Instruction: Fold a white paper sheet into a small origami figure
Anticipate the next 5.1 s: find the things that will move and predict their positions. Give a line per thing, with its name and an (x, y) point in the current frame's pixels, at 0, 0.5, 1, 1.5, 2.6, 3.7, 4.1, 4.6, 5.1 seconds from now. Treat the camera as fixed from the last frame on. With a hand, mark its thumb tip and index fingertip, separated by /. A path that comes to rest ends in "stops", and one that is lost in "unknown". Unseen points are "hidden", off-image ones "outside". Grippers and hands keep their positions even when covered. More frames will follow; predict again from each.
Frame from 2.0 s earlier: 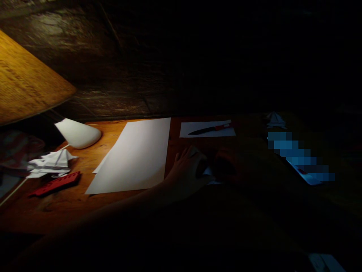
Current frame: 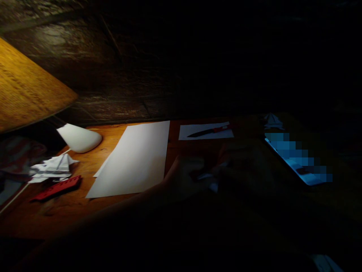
small folded white paper: (210, 180) (210, 169) (209, 165) (207, 160) (214, 175) (214, 173) stops
left hand: (214, 180)/(202, 184) (213, 164)/(204, 170) (207, 154)/(201, 165) (204, 153)/(198, 165) (206, 182)/(217, 176) (197, 184)/(215, 187) (196, 187)/(216, 185) (196, 186)/(221, 184) (200, 189)/(220, 186)
right hand: (210, 167)/(218, 175) (214, 148)/(225, 159) (216, 145)/(218, 156) (204, 166)/(210, 168) (215, 166)/(214, 159) (220, 174)/(206, 144) (216, 169)/(210, 146) (220, 172)/(208, 143) (225, 170)/(210, 147)

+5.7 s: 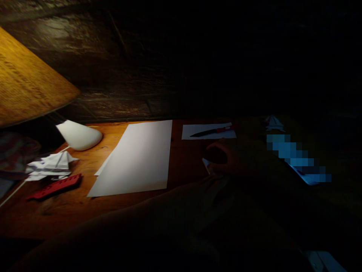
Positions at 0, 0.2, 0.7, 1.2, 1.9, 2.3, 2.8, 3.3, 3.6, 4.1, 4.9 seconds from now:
small folded white paper: (209, 166) (208, 169) (216, 171) (214, 167) (208, 164) (211, 156) (213, 156) (209, 151) (207, 150) (210, 156) (219, 172)
left hand: (225, 229)/(233, 208) (223, 253)/(242, 200) (213, 196)/(230, 183) (204, 173)/(220, 157) (210, 174)/(212, 161) (201, 147)/(204, 150) (203, 148)/(206, 150) (203, 156)/(205, 143) (203, 158)/(202, 141) (199, 157)/(203, 156) (204, 180)/(223, 179)
right hand: (208, 167)/(207, 150) (206, 163)/(207, 148) (211, 149)/(209, 149) (218, 157)/(210, 145) (215, 167)/(209, 157) (219, 157)/(211, 158) (215, 161)/(210, 157) (222, 146)/(214, 150) (220, 143)/(223, 155) (218, 157)/(216, 155) (218, 159)/(215, 148)

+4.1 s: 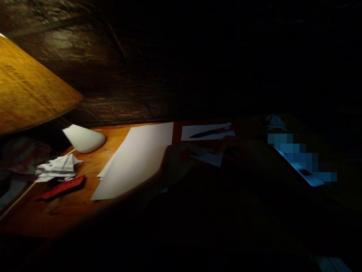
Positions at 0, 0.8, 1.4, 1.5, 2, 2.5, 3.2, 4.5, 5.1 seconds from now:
small folded white paper: (209, 157) (218, 173) (218, 170) (211, 164) (210, 160) (211, 163) (212, 163) (212, 163) (213, 167)
left hand: (197, 158)/(201, 157) (203, 181)/(222, 180) (210, 197)/(226, 172) (210, 192)/(222, 166) (209, 194)/(217, 166) (216, 197)/(224, 171) (212, 198)/(224, 172) (212, 211)/(226, 180) (214, 210)/(229, 186)
right hand: (216, 157)/(215, 156) (218, 160)/(215, 149) (218, 155)/(215, 146) (217, 157)/(214, 146) (217, 168)/(210, 145) (220, 158)/(214, 142) (222, 151)/(215, 144) (215, 149)/(211, 134) (210, 157)/(208, 148)

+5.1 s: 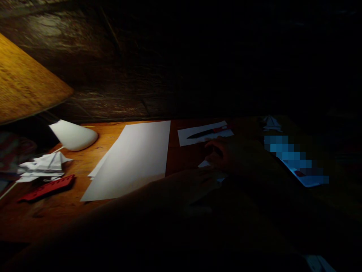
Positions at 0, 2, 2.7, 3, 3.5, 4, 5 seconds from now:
small folded white paper: (210, 168) (213, 173) (218, 171) (207, 163) (210, 167) (213, 169) (213, 173)
right hand: (207, 158)/(206, 148) (209, 155)/(205, 142) (222, 143)/(214, 143) (219, 146)/(215, 148) (214, 161)/(210, 154) (217, 160)/(216, 157) (221, 170)/(220, 165)

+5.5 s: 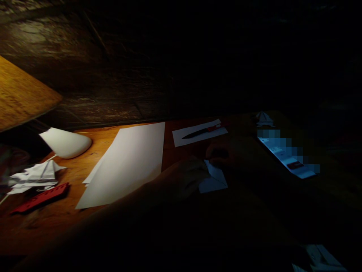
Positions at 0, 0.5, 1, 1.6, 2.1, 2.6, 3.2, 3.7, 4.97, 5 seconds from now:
small folded white paper: (213, 178) (204, 166) (204, 168) (204, 169) (202, 172) stops
left hand: (202, 180)/(212, 179) (194, 168)/(200, 161) (195, 163)/(201, 161) (196, 160)/(200, 158) (195, 161)/(197, 163) (195, 167)/(192, 167) (195, 165)/(189, 164) (193, 165)/(188, 164) (191, 160)/(189, 159) (191, 160)/(189, 158)
right hand: (211, 160)/(208, 159) (211, 161)/(207, 156) (211, 163)/(206, 164) (210, 164)/(204, 165) (207, 169)/(205, 167) (209, 169)/(206, 170) (208, 169)/(204, 169) (209, 169)/(201, 169) stops

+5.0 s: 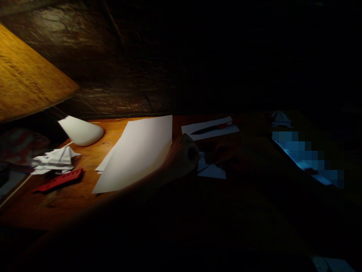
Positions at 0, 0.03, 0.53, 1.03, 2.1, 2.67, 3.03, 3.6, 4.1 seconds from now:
left hand: (199, 156)/(197, 154) (198, 156)/(197, 154) (200, 156)/(199, 152) (196, 162)/(200, 162) (185, 162)/(198, 166) (186, 162)/(200, 168) (183, 161)/(196, 166) (184, 163)/(201, 165) (191, 167)/(212, 163)

